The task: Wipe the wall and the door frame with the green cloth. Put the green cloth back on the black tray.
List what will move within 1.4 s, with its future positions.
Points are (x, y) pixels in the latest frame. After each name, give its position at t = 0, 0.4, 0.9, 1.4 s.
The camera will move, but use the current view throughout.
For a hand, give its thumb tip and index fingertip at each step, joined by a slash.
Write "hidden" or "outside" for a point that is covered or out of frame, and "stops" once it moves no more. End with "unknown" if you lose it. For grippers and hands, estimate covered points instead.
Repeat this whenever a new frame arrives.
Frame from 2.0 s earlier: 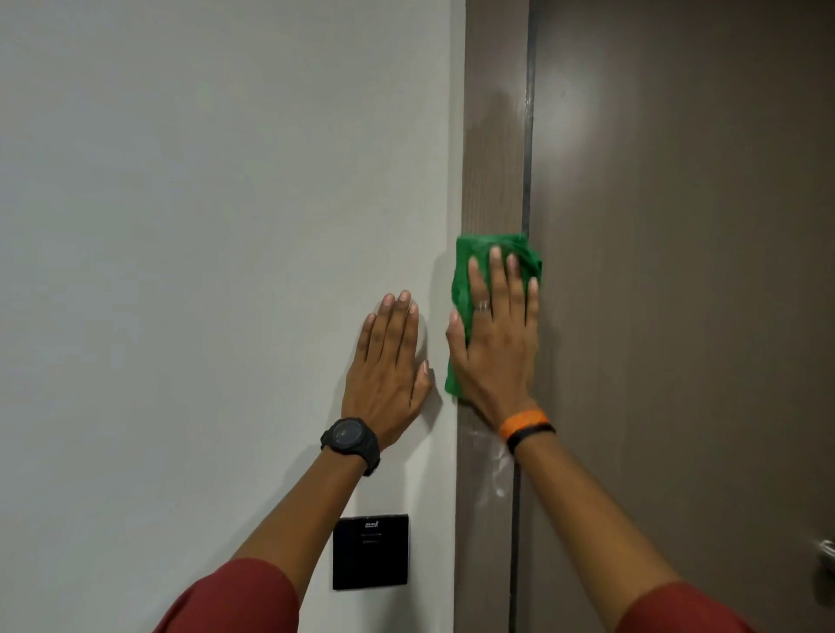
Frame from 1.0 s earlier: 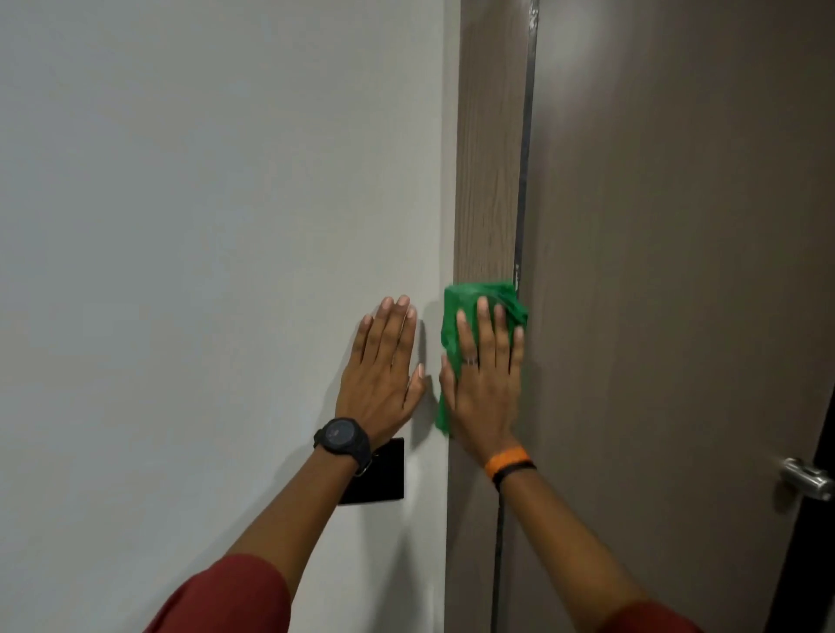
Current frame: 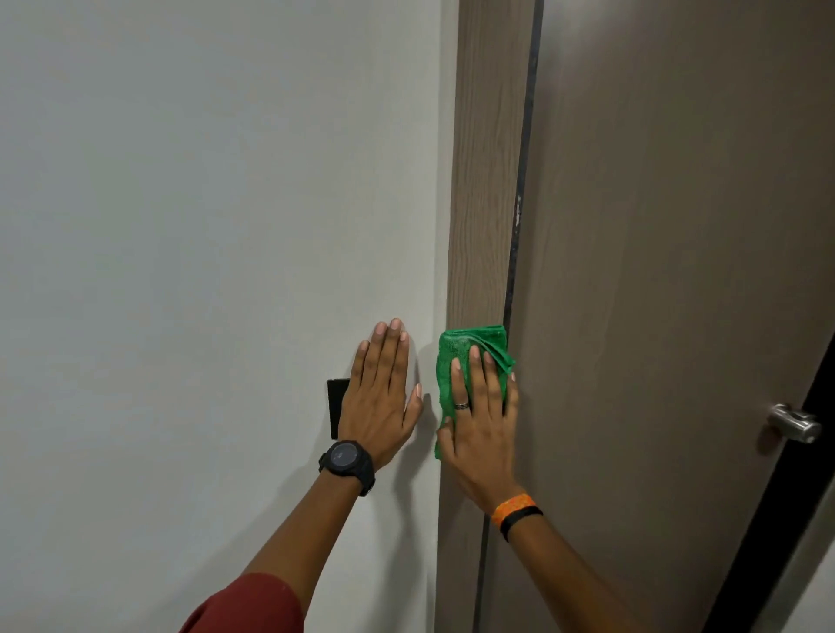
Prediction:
green cloth: (472, 378) (458, 431) (320, 626) outside
left hand: (415, 381)/(398, 331) (398, 433)/(385, 378) outside/(262, 607) outside
right hand: (450, 418)/(462, 359) (445, 463)/(453, 418) outside/(317, 605) outside

